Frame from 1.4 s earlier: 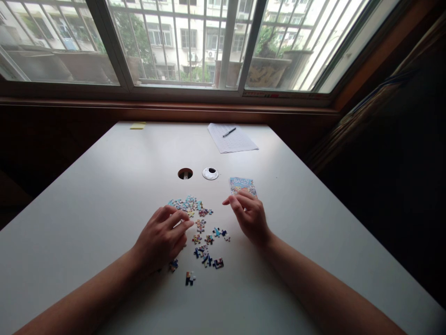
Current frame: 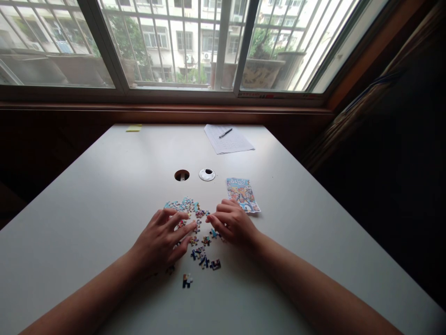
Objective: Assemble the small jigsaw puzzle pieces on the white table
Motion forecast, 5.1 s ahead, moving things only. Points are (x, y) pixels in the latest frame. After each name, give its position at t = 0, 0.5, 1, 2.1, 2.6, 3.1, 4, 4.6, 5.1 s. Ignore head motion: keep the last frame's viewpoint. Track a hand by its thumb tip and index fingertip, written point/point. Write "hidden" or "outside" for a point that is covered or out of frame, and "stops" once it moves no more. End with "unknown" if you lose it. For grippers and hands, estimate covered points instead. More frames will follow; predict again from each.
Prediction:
left hand: (187, 237)/(198, 225) (182, 231)/(193, 220) (167, 219)/(172, 215) (172, 222)/(178, 216) (172, 221)/(177, 215) (172, 219)/(174, 216) (171, 219)/(171, 219) (169, 217)/(169, 217) (171, 220)/(173, 218)
right hand: (210, 217)/(214, 228) (210, 217)/(215, 228) (214, 214)/(212, 223) (222, 203)/(216, 214) (221, 205)/(216, 216) (213, 221)/(218, 231) (213, 220)/(214, 230) (215, 217)/(214, 226) (212, 220)/(210, 226)

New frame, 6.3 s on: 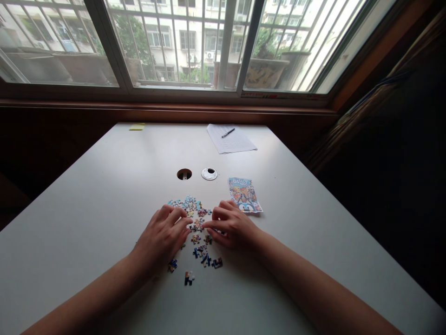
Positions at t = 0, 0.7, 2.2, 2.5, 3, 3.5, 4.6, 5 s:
left hand: (188, 230)/(194, 223) (193, 231)/(199, 225) (186, 233)/(196, 225) (184, 231)/(193, 227) (184, 245)/(194, 247) (187, 246)/(196, 248) (187, 245)/(196, 247) (184, 239)/(193, 239)

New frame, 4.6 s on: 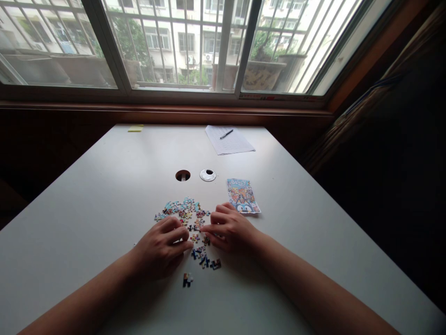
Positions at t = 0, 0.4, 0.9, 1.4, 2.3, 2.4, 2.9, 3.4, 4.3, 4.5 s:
left hand: (185, 247)/(195, 248) (182, 241)/(191, 240) (188, 239)/(196, 235) (189, 241)/(195, 235) (191, 242)/(197, 236) (192, 241)/(197, 235) (190, 239)/(194, 239) (189, 240)/(195, 238) (187, 238)/(188, 241) (185, 234)/(187, 236)

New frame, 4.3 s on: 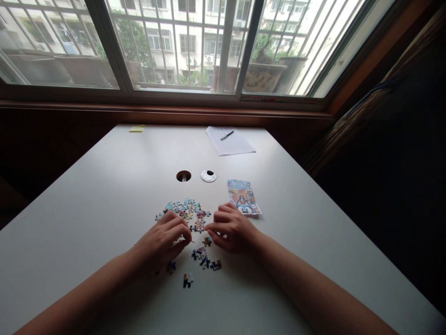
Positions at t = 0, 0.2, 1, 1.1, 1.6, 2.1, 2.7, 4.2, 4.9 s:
orange patterned jigsaw piece: (192, 241) (190, 234) (192, 224) (194, 222) (198, 222) stops
left hand: (188, 239)/(189, 242) (186, 234)/(188, 237) (189, 225)/(191, 225) (193, 224)/(195, 224) (198, 223)/(198, 223) (198, 223)/(198, 222) (193, 220)/(195, 220) (189, 233)/(205, 225) (186, 231)/(202, 225)

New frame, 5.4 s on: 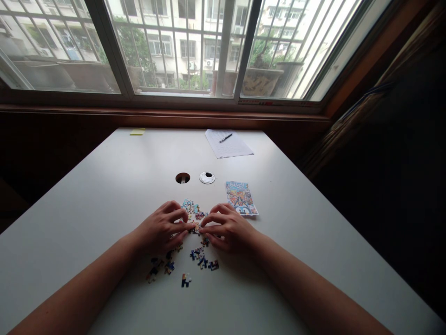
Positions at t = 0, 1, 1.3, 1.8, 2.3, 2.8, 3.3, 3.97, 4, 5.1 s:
multicolored jigsaw piece: hidden (181, 211) (181, 211) (181, 211) (181, 212) (182, 209) (191, 232) (188, 226) (187, 225) (191, 235)
left hand: (185, 232)/(200, 226) (166, 204)/(175, 204) (149, 188)/(157, 189) (178, 211)/(184, 209) (179, 215)/(183, 214) (179, 211)/(186, 209) (193, 233)/(191, 235) (190, 228)/(186, 229) (189, 227)/(185, 228) (190, 241)/(193, 233)
right hand: (207, 236)/(199, 234) (218, 214)/(209, 215) (226, 201)/(217, 203) (225, 202)/(217, 204) (224, 204)/(216, 206) (224, 204)/(216, 207) (222, 206)/(215, 210) (222, 208)/(215, 211) (222, 208)/(215, 211) (218, 212)/(212, 216)

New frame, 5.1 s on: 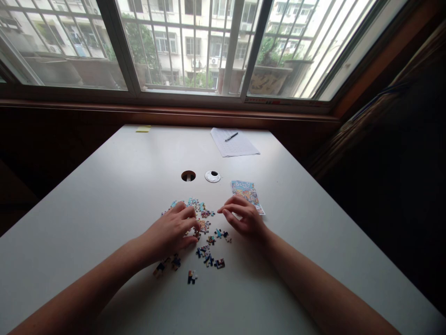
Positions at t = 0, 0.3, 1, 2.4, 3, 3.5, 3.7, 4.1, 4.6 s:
left hand: (195, 239)/(199, 231) (197, 239)/(199, 230) (191, 236)/(200, 235) (186, 237)/(197, 234) stops
right hand: (225, 211)/(218, 214) (224, 211)/(218, 215) (217, 229)/(206, 225) (214, 235)/(203, 231) (215, 236)/(203, 231) (216, 230)/(207, 229) stops

